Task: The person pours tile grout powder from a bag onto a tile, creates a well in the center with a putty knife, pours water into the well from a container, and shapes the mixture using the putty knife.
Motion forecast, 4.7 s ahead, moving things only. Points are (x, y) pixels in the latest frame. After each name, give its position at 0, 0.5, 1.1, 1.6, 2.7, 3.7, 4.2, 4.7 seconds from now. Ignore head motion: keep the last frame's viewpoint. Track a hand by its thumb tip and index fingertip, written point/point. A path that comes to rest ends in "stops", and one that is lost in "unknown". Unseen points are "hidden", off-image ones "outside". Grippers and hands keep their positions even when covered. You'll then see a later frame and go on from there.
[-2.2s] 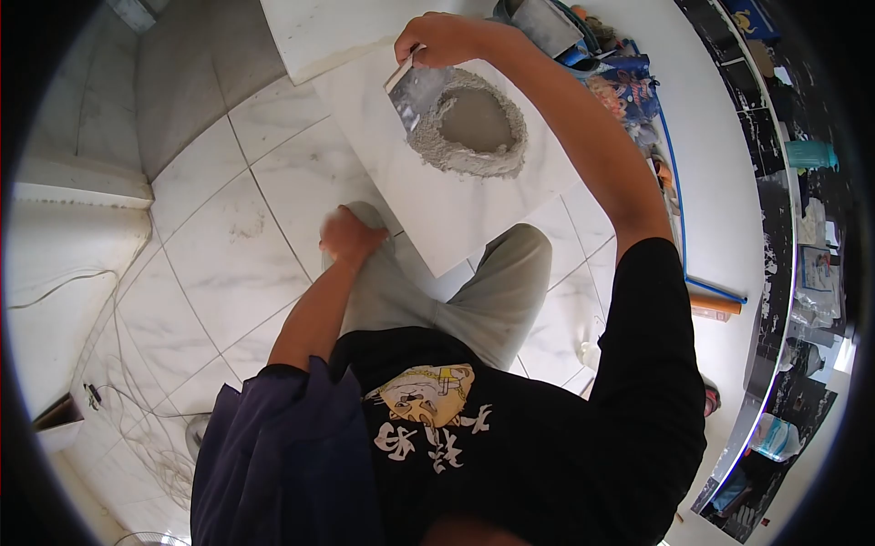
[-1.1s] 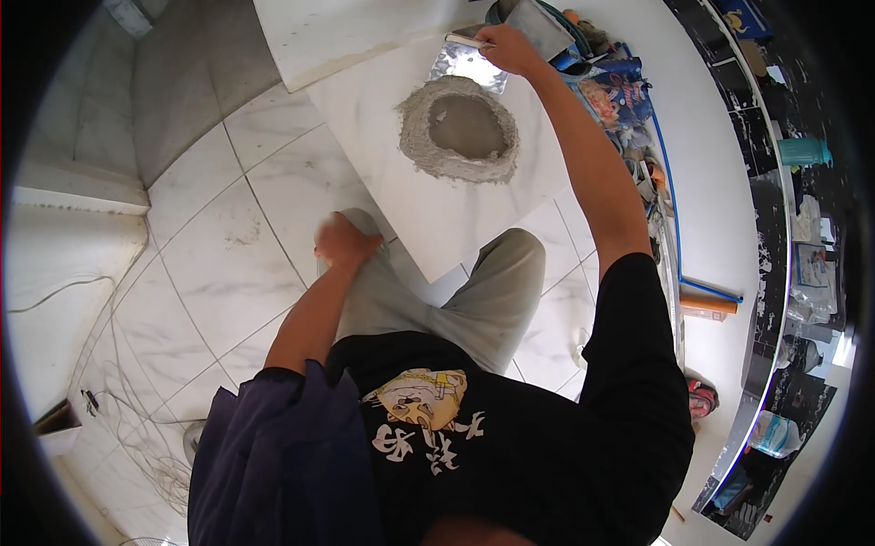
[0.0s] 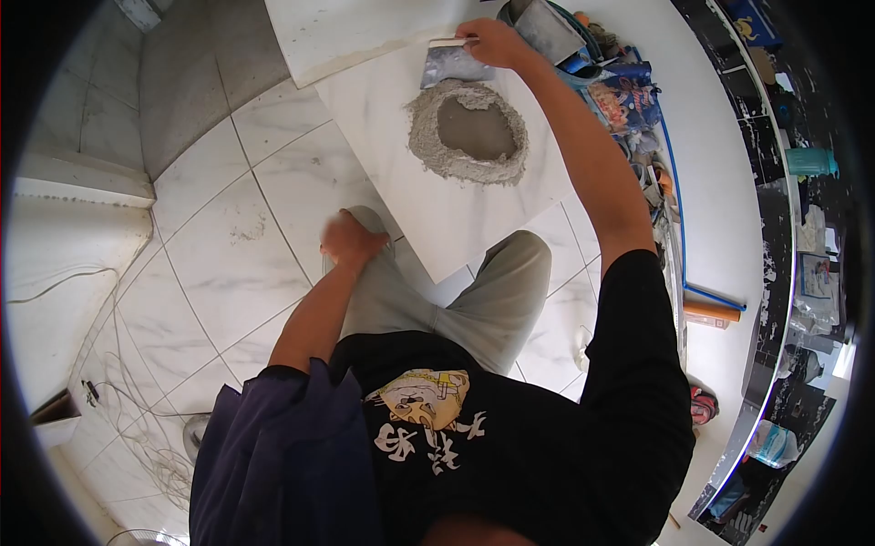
wide metal putty knife with pale handle: (457, 61) (408, 66) (410, 86) (472, 62) (532, 88) (396, 183) (417, 148) (481, 121)
right hand: (467, 46)/(458, 37) (418, 43)/(403, 39) (414, 63)/(399, 61) (486, 43)/(474, 34) (552, 83)/(550, 71) (406, 218)/(394, 194) (430, 183)/(423, 159) (490, 143)/(492, 120)

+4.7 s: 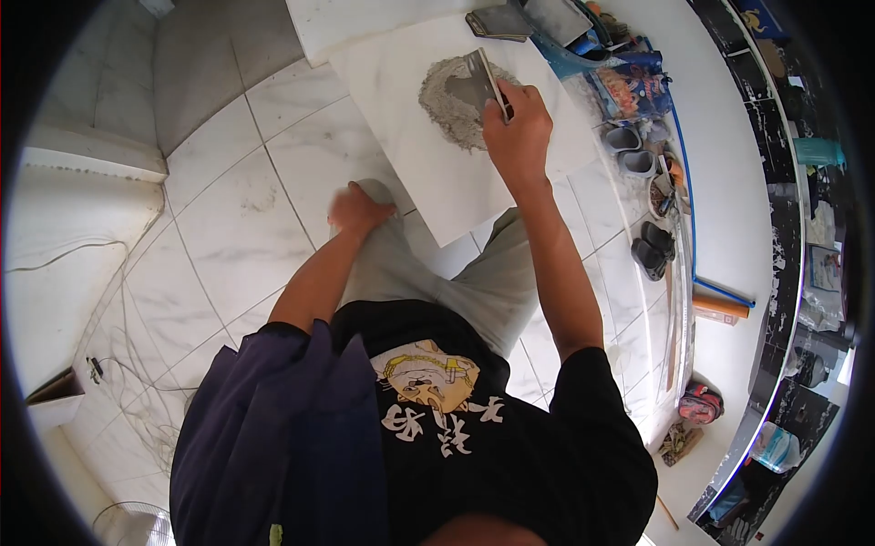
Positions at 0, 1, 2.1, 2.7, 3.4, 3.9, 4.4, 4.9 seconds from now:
wide metal putty knife with pale handle: (485, 85) (421, 82) (423, 92) (421, 137) (478, 101) (422, 78) (530, 85) (569, 140)
right hand: (494, 106)/(496, 84) (388, 103)/(412, 69) (402, 132)/(419, 97) (434, 176)/(428, 146) (491, 127)/(486, 103) (389, 106)/(416, 66) (547, 87)/(542, 75) (580, 141)/(585, 137)

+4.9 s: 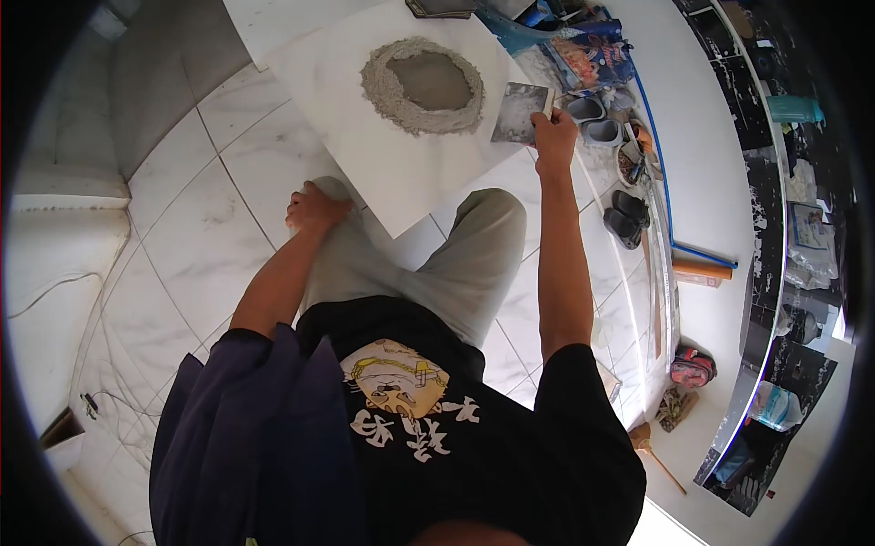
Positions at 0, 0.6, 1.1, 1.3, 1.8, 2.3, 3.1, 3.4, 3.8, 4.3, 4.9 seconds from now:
wide metal putty knife with pale handle: (522, 113) (505, 80) (504, 132) (494, 122) (500, 91) (479, 159) (469, 138) (425, 163) (432, 136) (407, 154) (433, 131)
right hand: (533, 113)/(539, 109) (522, 78)/(528, 71) (518, 130)/(517, 134) (505, 118)/(506, 119) (516, 84)/(516, 90) (495, 158)/(491, 159) (482, 140)/(481, 146) (427, 171)/(423, 173) (437, 138)/(430, 140) (407, 160)/(402, 163) (434, 134)/(426, 138)

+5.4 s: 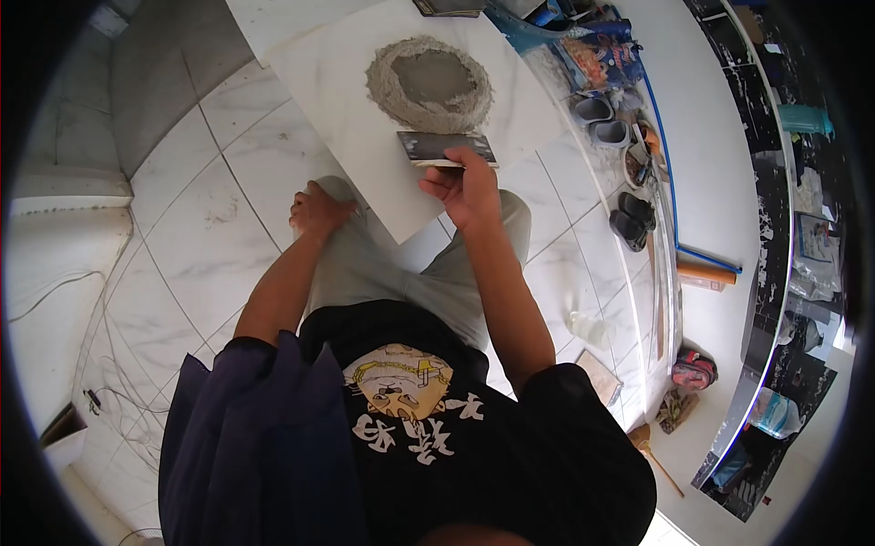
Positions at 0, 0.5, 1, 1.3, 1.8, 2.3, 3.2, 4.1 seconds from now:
wide metal putty knife with pale handle: (446, 149) (465, 158) (498, 103) (534, 90) (509, 83) (518, 65) (490, 46) (457, 25)
right hand: (455, 150)/(446, 155) (475, 162)/(465, 168) (508, 104)/(503, 107) (545, 88)/(543, 88) (517, 76)/(521, 73) (525, 59)/(534, 55) (498, 42)/(505, 33) (472, 16)/(469, 4)

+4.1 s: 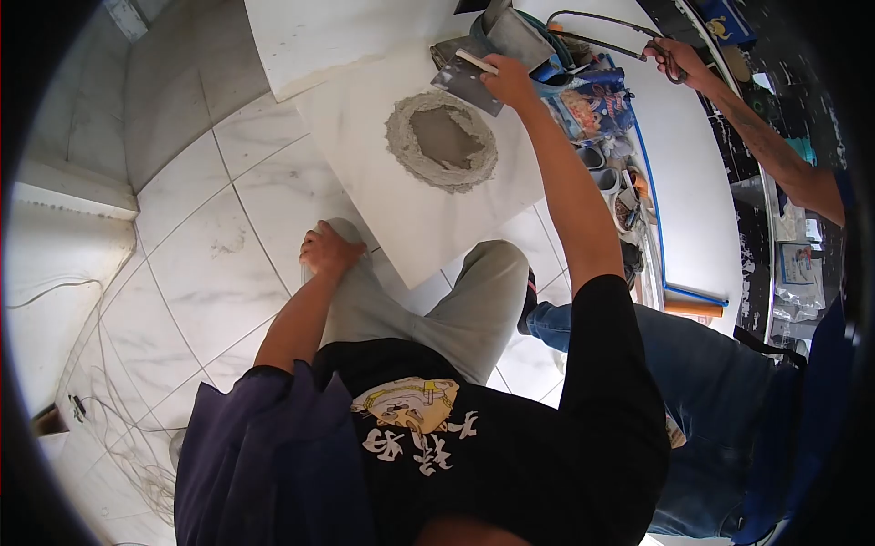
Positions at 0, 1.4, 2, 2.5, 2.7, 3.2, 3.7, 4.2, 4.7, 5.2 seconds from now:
wide metal putty knife with pale handle: (469, 82) (405, 85) (350, 113) (374, 119) (383, 111) (356, 137) (386, 142) (381, 143) (400, 167) (457, 89)
right hand: (484, 74)/(481, 62) (409, 70)/(400, 62) (351, 84)/(337, 87) (380, 94)/(361, 96) (396, 87)/(378, 89) (366, 109)/(345, 119) (394, 112)/(375, 124) (395, 113)/(376, 122) (398, 139)/(388, 147) (487, 91)/(476, 82)

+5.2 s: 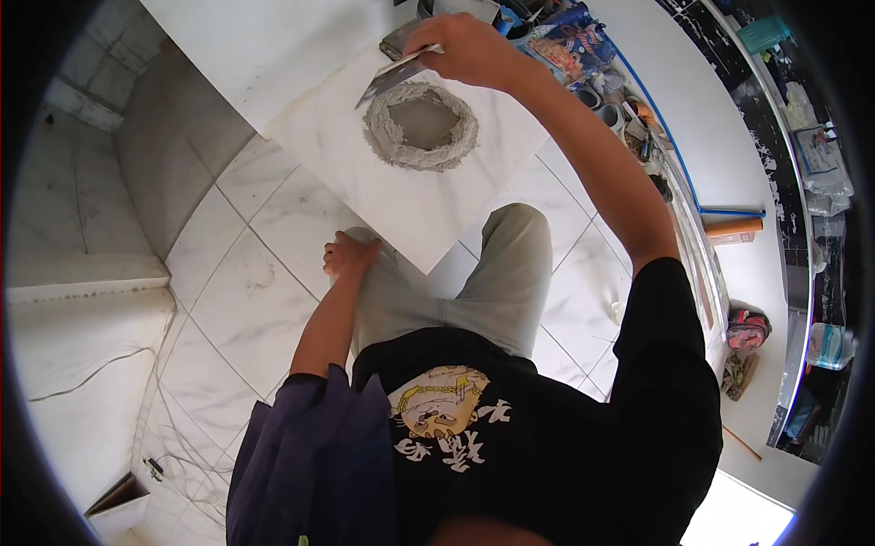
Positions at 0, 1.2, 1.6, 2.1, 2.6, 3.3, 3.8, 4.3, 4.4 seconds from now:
wide metal putty knife with pale handle: (396, 74) (489, 107) (490, 110) (503, 106) (481, 99) (495, 153) (494, 121) (499, 125) (507, 127)
left hand: (377, 244)/(340, 240) (382, 240)/(341, 240) (382, 240)/(341, 240) (382, 240)/(340, 239) (382, 240)/(341, 240) (382, 241)/(342, 240) (374, 244)/(340, 236) (361, 236)/(343, 227) (361, 242)/(350, 227)
right hand: (425, 65)/(412, 61) (500, 106)/(503, 103) (504, 106)/(503, 103) (513, 99)/(515, 96) (500, 95)/(500, 90) (504, 150)/(502, 152) (501, 118)/(498, 122) (509, 128)/(510, 125) (518, 130)/(518, 126)

